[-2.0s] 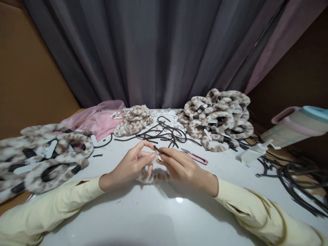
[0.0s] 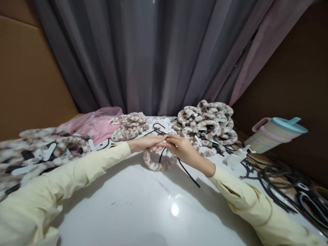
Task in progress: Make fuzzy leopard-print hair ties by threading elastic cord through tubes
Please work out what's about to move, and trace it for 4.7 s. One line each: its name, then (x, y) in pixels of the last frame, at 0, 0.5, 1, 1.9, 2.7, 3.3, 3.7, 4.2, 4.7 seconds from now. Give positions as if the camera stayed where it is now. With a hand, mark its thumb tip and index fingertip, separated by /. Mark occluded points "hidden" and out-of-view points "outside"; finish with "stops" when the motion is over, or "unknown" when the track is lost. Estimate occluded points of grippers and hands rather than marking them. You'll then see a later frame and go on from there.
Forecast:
fuzzy leopard-print tube: (158, 161) (150, 154) (154, 157) (154, 159) stops
black elastic cord: (183, 168) (200, 179) (170, 171) (195, 178) (193, 177) (190, 177) (188, 174) stops
left hand: (169, 135)/(160, 150) (165, 170)/(158, 173) (166, 166)/(161, 169) (167, 172)/(160, 172) (167, 173)/(161, 173) (166, 172)/(161, 172) (167, 178)/(164, 174) (167, 177)/(162, 176) (167, 177)/(162, 177)
right hand: (166, 144)/(164, 146) (187, 144)/(185, 146) (172, 170)/(166, 173) (170, 167)/(167, 157) (170, 166)/(169, 157) (167, 177)/(166, 169) (171, 171)/(164, 173) (171, 170)/(165, 168) (169, 172)/(166, 170)

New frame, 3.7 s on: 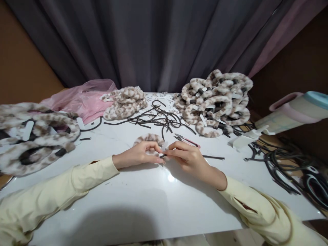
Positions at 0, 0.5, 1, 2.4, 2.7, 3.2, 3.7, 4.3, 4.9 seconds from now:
fuzzy leopard-print tube: (151, 141) (150, 142) (151, 142) (150, 142) (150, 142) (150, 142) (152, 146) (155, 149) (152, 151)
black elastic cord: (191, 156) (189, 155) (190, 155) (188, 155) (190, 156) (168, 151) (181, 152) hidden hidden
left hand: (165, 161)/(162, 156) (166, 159)/(160, 157) (166, 160)/(159, 158) (164, 159)/(158, 156) (165, 159)/(159, 156) (164, 156)/(159, 159) (162, 165)/(165, 163) (165, 142)/(160, 146) (159, 139)/(158, 140)
right hand: (170, 154)/(162, 155) (170, 152)/(163, 150) (168, 154)/(165, 152) (179, 151)/(166, 154) (178, 151)/(165, 154) (175, 152)/(167, 151) (166, 155)/(162, 152) (174, 158)/(163, 149) (163, 152)/(159, 154)

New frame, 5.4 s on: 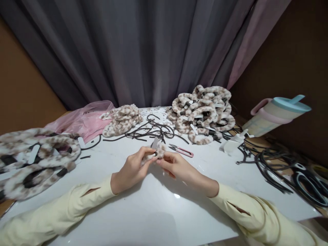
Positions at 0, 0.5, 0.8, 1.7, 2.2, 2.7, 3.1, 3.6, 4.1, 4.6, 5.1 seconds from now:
fuzzy leopard-print tube: (156, 152) (156, 148) (157, 151) (153, 160) (154, 159) (159, 163) (159, 155) (158, 154) (154, 152) (163, 143) (164, 148)
black elastic cord: (156, 154) (158, 163) (159, 158) (176, 184) (157, 155) (158, 155) (158, 149) (153, 146) (156, 147) (162, 169) (165, 174)
left hand: (153, 157)/(154, 152) (151, 156)/(154, 157) (153, 156)/(157, 154) (154, 172)/(165, 175) (156, 175)/(164, 177) (157, 175)/(167, 172) (159, 163)/(162, 164) (157, 151)/(153, 159) (158, 139)/(153, 147) (156, 142)/(161, 146) (159, 144)/(162, 149)
right hand: (154, 160)/(154, 165) (161, 159)/(167, 171) (163, 162)/(166, 168) (167, 161)/(163, 166) (167, 172)/(164, 165) (167, 166)/(165, 171) (168, 160)/(163, 165) (163, 156)/(160, 153) (155, 154)/(153, 155) (159, 153)/(166, 167) (162, 158)/(170, 170)

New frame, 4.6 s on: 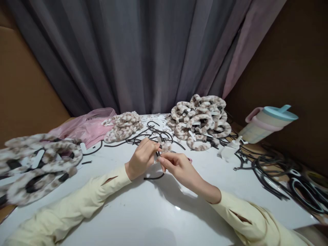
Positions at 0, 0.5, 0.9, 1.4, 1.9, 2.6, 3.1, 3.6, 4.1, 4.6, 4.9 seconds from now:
fuzzy leopard-print tube: (162, 149) (163, 154) (164, 156) (168, 163) (161, 154) (163, 160) (163, 161) (152, 157) (151, 158) (154, 158) (161, 151)
black elastic cord: (161, 174) (164, 178) (168, 167) (166, 158) (161, 150) (164, 152) (164, 154) (157, 155) (155, 152) (158, 153) (162, 147)
left hand: (156, 148)/(161, 152) (158, 150)/(161, 154) (159, 148)/(159, 157) (163, 156)/(169, 157) (160, 145)/(158, 150) (164, 152)/(161, 158) (163, 155)/(160, 160) (159, 143)/(154, 147) (155, 143)/(151, 144) (160, 144)/(156, 147) (165, 145)/(159, 148)
right hand: (158, 158)/(165, 171) (161, 163)/(169, 175) (174, 154)/(168, 159) (172, 153)/(169, 160) (164, 154)/(162, 149) (166, 156)/(168, 160) (165, 158)/(167, 159) (162, 162)/(156, 153) (162, 166)/(156, 148) (160, 156)/(157, 148) (161, 153)/(161, 154)

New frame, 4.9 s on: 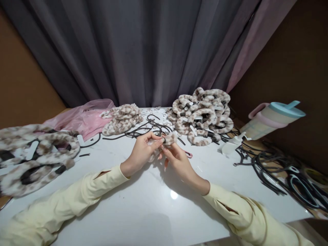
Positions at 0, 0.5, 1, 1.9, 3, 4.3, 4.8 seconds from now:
fuzzy leopard-print tube: (162, 146) (170, 147) (165, 147) (170, 148) (170, 148) (167, 151) (158, 158)
black elastic cord: (163, 141) (169, 149) (169, 154) (163, 165) (168, 159) (167, 154) (162, 158)
left hand: (166, 140)/(160, 143) (166, 147)/(164, 152) (161, 143)/(162, 149) (163, 156)/(168, 160) (163, 158)/(168, 161) (164, 153)/(166, 159) (164, 139)/(158, 147)
right hand: (162, 147)/(162, 148) (169, 154)/(170, 164) (173, 147)/(171, 148) (173, 155)/(170, 157) (177, 153)/(171, 154) (177, 155)/(171, 156) (170, 150)/(168, 146)

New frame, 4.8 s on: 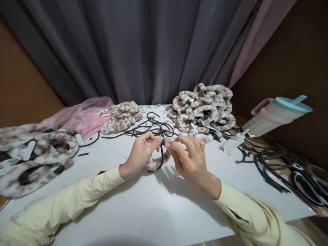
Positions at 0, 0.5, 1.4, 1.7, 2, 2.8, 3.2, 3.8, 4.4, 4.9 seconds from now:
fuzzy leopard-print tube: (158, 157) (161, 155) (162, 166) (164, 171) (162, 166) (162, 167) (161, 165) (166, 169) (163, 166) (163, 170)
black elastic cord: (162, 157) (162, 165) (166, 148) (169, 154) (168, 147) (169, 148) (168, 146) (172, 154) (169, 147) (168, 152)
left hand: (164, 138)/(158, 145) (164, 139)/(159, 145) (165, 144)/(165, 146) (168, 150)/(170, 149) (166, 146)/(168, 146) (167, 149)/(166, 153) (166, 147)/(167, 149) (168, 158)/(176, 159) (166, 148)/(164, 149) (165, 152)/(165, 157)
right hand: (171, 149)/(168, 145) (158, 151)/(160, 158) (173, 143)/(172, 148) (168, 145)/(168, 151) (171, 142)/(170, 137) (170, 152)/(174, 160) (168, 153)/(169, 151) (174, 159)/(182, 161) (172, 151)/(172, 157) (169, 158)/(168, 158)

